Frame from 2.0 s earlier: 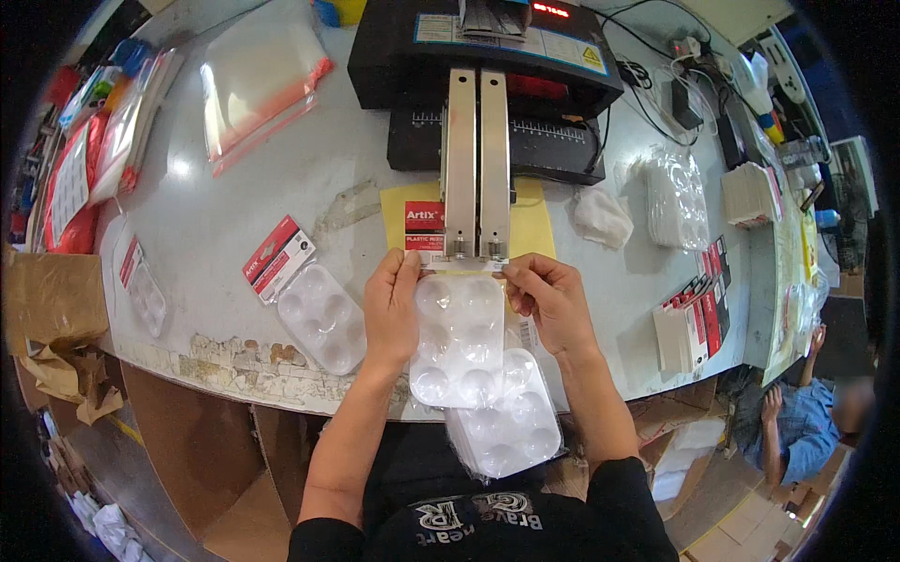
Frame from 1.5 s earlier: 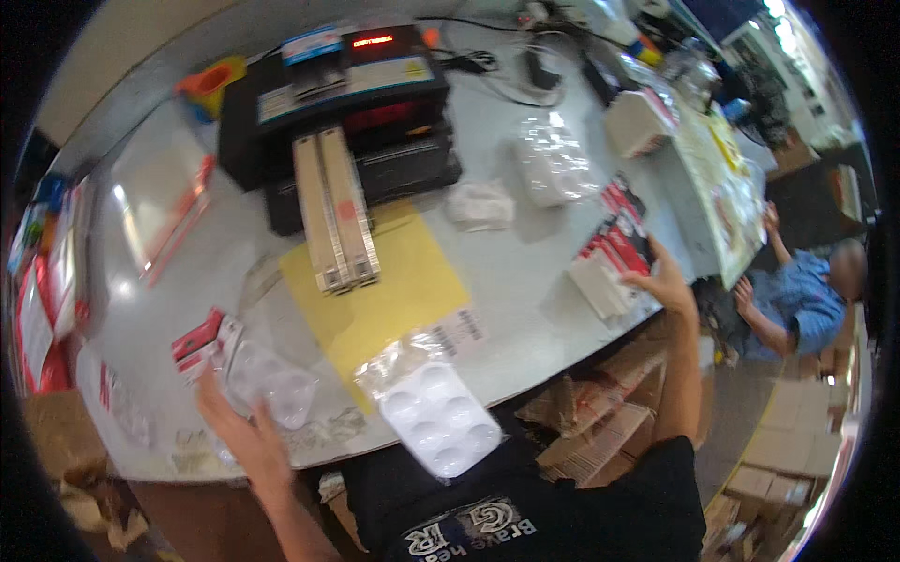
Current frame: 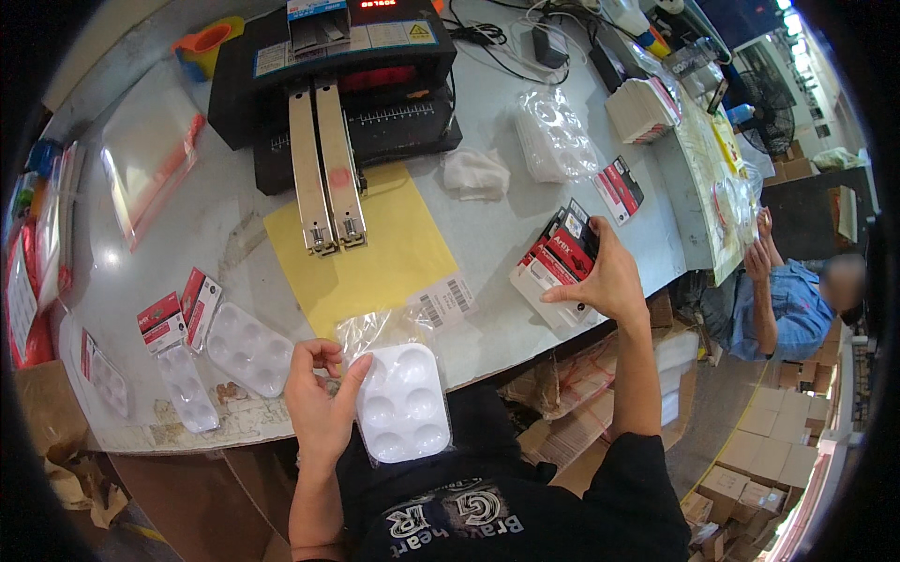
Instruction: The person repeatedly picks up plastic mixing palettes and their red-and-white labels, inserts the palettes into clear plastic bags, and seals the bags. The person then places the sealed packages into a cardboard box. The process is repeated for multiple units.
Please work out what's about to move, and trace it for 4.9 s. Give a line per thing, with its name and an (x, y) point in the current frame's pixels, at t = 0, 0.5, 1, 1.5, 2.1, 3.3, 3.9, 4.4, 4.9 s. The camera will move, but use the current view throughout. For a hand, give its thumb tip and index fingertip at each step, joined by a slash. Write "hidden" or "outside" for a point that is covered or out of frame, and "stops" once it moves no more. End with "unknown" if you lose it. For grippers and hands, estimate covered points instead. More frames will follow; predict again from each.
white palette in clear bag: (401, 402) (400, 400) (401, 399) (395, 412) (407, 441) (377, 435) (371, 370) (364, 326) (214, 370)
red-and-white header card: hidden hidden hidden hidden (596, 234) (362, 341) (340, 272) (328, 233) (188, 310)
left hand: (367, 361)/(337, 354) (366, 348)/(342, 348) (360, 353)/(341, 350) (345, 383)/(333, 386) (356, 403)/(368, 379) (314, 381)/(334, 375) (307, 311)/(324, 326) (301, 268)/(315, 286) (252, 350)/(230, 344)
right hand: (544, 300)/(597, 220) (551, 295)/(599, 220) (549, 293)/(600, 218) (546, 292)/(595, 222) (576, 260)/(597, 222) (432, 361)/(429, 363) (401, 279)/(403, 292) (389, 241)/(385, 252) (569, 263)/(601, 216)

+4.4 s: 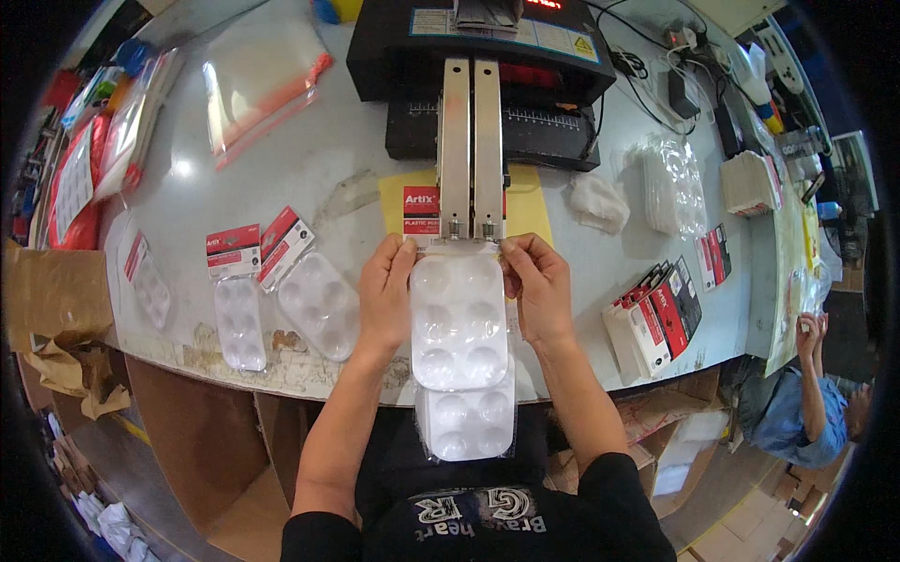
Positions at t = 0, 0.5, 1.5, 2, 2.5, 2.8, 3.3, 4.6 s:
white palette in clear bag: (458, 319) (284, 316) stops
red-and-white header card: (447, 215) (264, 253) (269, 240) stops
white palette in clear bag: (468, 421) (468, 421) (486, 425) (481, 434) (456, 438) (454, 446) (465, 444) (445, 421)
red-and-white header card: hidden hidden hidden hidden hidden hidden (671, 301) (466, 335)
crumpled white cloth: (599, 202) (599, 202) (599, 202) (599, 202) (591, 177) (589, 192) (578, 206) (578, 206)
left hand: (408, 241)/(416, 263) (332, 308)/(308, 295) (438, 379)/(442, 353) (447, 386)/(460, 364) (436, 389)/(455, 369) (436, 397)/(454, 376) (429, 384)/(451, 368) (396, 355)/(412, 352)
right hand: (506, 243)/(498, 252) (654, 314)/(694, 278) (628, 337)/(687, 282) (630, 272)/(650, 233) (590, 206)/(600, 201) (584, 206)/(605, 207) (639, 333)/(691, 286) (529, 372)/(519, 369)

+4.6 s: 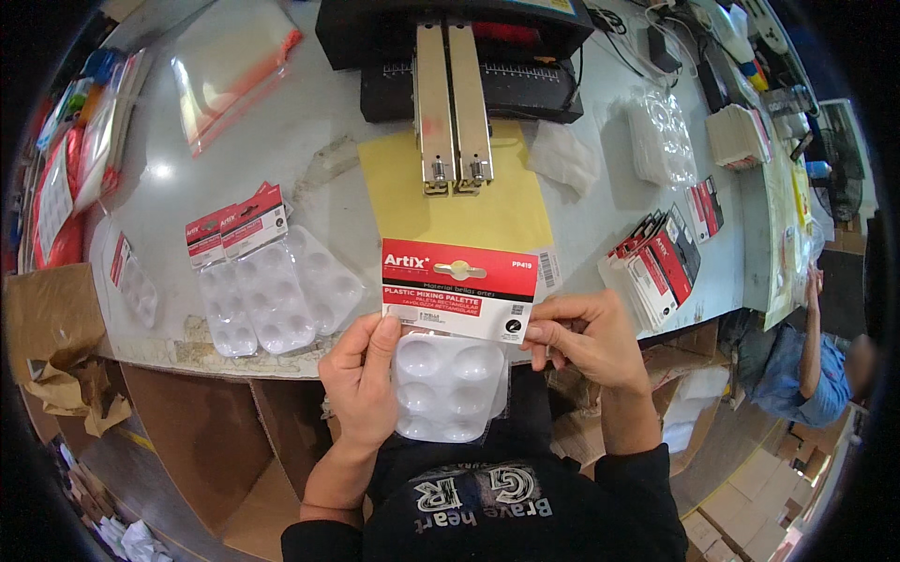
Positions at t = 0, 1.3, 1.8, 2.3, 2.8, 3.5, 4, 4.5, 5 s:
white palette in clear bag: (444, 385) (445, 282) (272, 292) (279, 304) stops
red-and-white header card: (458, 291) (426, 164) (251, 221) (265, 217) stops
white palette in clear bag: hidden (459, 370) (459, 370) (464, 374) (469, 387) (455, 375) (452, 308) (443, 286) (293, 305)
red-and-white header card: hidden hidden hidden (670, 256) (519, 295) (461, 282) (437, 210) (432, 180) (250, 232)
white palette in clear bag: hidden hidden hidden hidden hidden hidden (462, 389) (462, 389) (464, 369)
left hand: (387, 320)/(404, 317) (388, 202)/(396, 225) (316, 264)/(282, 257) (437, 309)/(416, 300) (457, 337)/(464, 327) (395, 317)/(408, 319) (392, 232)/(403, 247) (373, 210)/(380, 223) (440, 308)/(421, 303)
right hand: (528, 327)/(517, 326) (492, 202)/(488, 217) (667, 262)/(689, 229) (651, 273)/(682, 229) (505, 328)/(524, 287) (520, 325)/(518, 338) (495, 224)/(488, 240) (529, 213)/(523, 209) (663, 269)/(684, 236)

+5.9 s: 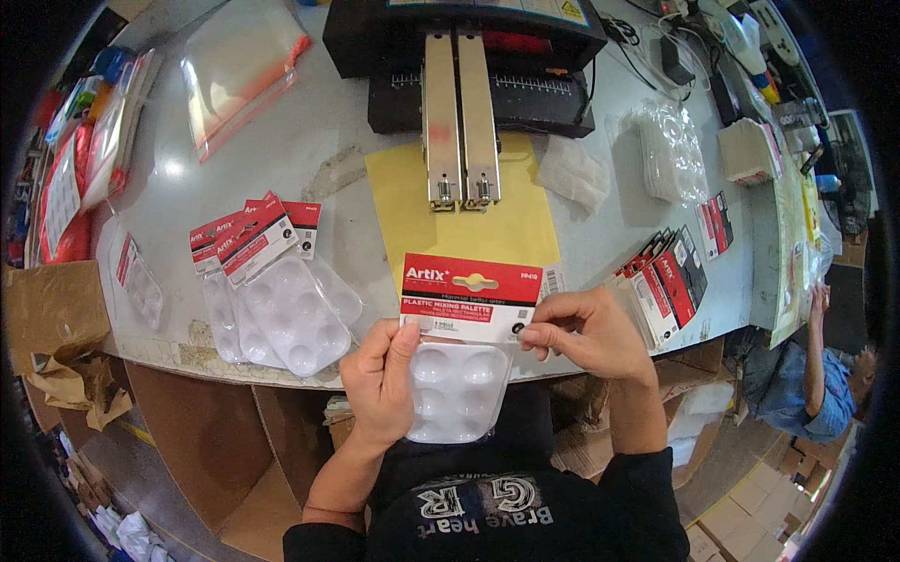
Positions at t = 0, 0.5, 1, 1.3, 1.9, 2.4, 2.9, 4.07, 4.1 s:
white palette in clear bag: (456, 389) (452, 316) (364, 323) (296, 313) stops
red-and-white header card: (470, 299) (436, 212) (335, 227) (293, 227) stops
white palette in clear bag: hidden (466, 375) (466, 375) (466, 375) (475, 389) (473, 392) (478, 395) (450, 330) (447, 332)
red-and-white header card: hidden hidden hidden (676, 279) (523, 308) (510, 315) (500, 312) (446, 235) (445, 235)
left hand: (411, 325)/(419, 330) (393, 238)/(403, 257) (306, 246)/(309, 242) (391, 302)/(363, 295) (440, 338)/(432, 334) (463, 348)/(464, 340) (440, 334)/(450, 335) (394, 253)/(414, 267) (393, 252)/(412, 266)
right hand: (520, 332)/(522, 329) (502, 241)/(496, 254) (624, 267)/(648, 232) (659, 303)/(695, 258) (517, 332)/(526, 287) (506, 339)/(513, 307) (507, 330)/(521, 298) (509, 262)/(502, 266) (506, 263)/(499, 267)

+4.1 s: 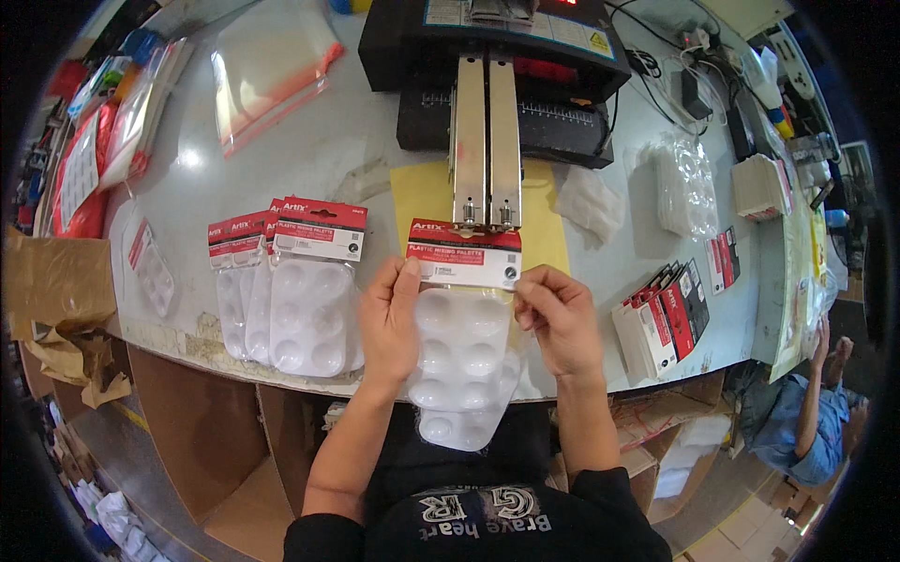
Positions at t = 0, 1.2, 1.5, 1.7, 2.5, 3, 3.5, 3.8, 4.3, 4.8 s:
white palette in clear bag: (460, 348) (314, 321) (425, 273) stops
red-and-white header card: (464, 254) (271, 238) (364, 226) stops
white palette in clear bag: (461, 427) (461, 427) (474, 397) (469, 396) (486, 416) (461, 398) (462, 311) (462, 312) (314, 286) (314, 258)
red-and-white header card: hidden hidden (681, 310) (691, 299) (525, 348) (470, 305) (455, 211) (458, 211) (295, 200) (296, 185)
left hand: (413, 267)/(429, 281) (262, 245)/(255, 254) (457, 341)/(439, 331) (458, 340)/(448, 340) (465, 362)/(469, 361) (412, 326)/(425, 335) (419, 231)/(424, 250) (419, 230)/(426, 246) (282, 213)/(272, 221) (465, 341)/(452, 339)
right hand: (520, 286)/(513, 289) (636, 324)/(692, 271) (648, 337)/(696, 288) (668, 314)/(699, 284) (521, 352)/(533, 322) (525, 337)/(520, 352) (518, 238)/(509, 253) (522, 240)/(510, 254) (650, 301)/(698, 263) (671, 310)/(693, 285)

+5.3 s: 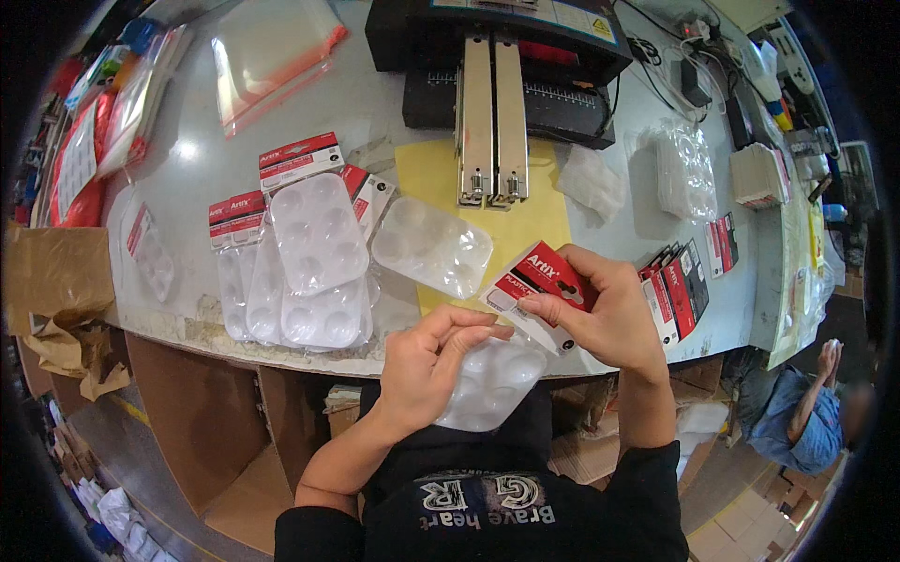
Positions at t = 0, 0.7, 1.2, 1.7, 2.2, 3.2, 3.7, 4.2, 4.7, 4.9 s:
white palette in clear bag: (488, 384) (480, 361) (470, 362) (474, 280) (272, 222) (180, 200) stops
red-and-white header card: (540, 294) (483, 276) (476, 272) (469, 186) (268, 167) (201, 148) stops
white palette in clear bag: hidden hidden hidden (475, 373) (475, 373) (493, 382) (487, 381) (469, 364) (470, 321) (466, 327)
red-and-white header card: hidden hidden hidden hidden (675, 284) (548, 314) (529, 308) (483, 278) (471, 235) (467, 236)
left hand: (483, 329)/(484, 319) (419, 297)/(434, 302) (412, 287)/(427, 297) (422, 203)/(428, 228) (347, 236)/(306, 196) (474, 328)/(477, 326) (476, 324)/(480, 323) (426, 296)/(438, 303) (426, 248)/(441, 260) (414, 255)/(430, 267)
right hand: (522, 306)/(543, 283) (531, 315)/(526, 323) (525, 310)/(524, 318) (521, 220)/(513, 233) (670, 293)/(705, 264) (547, 337)/(561, 291) (518, 329)/(530, 299) (530, 318)/(531, 326) (524, 265)/(518, 273) (523, 271)/(516, 280)

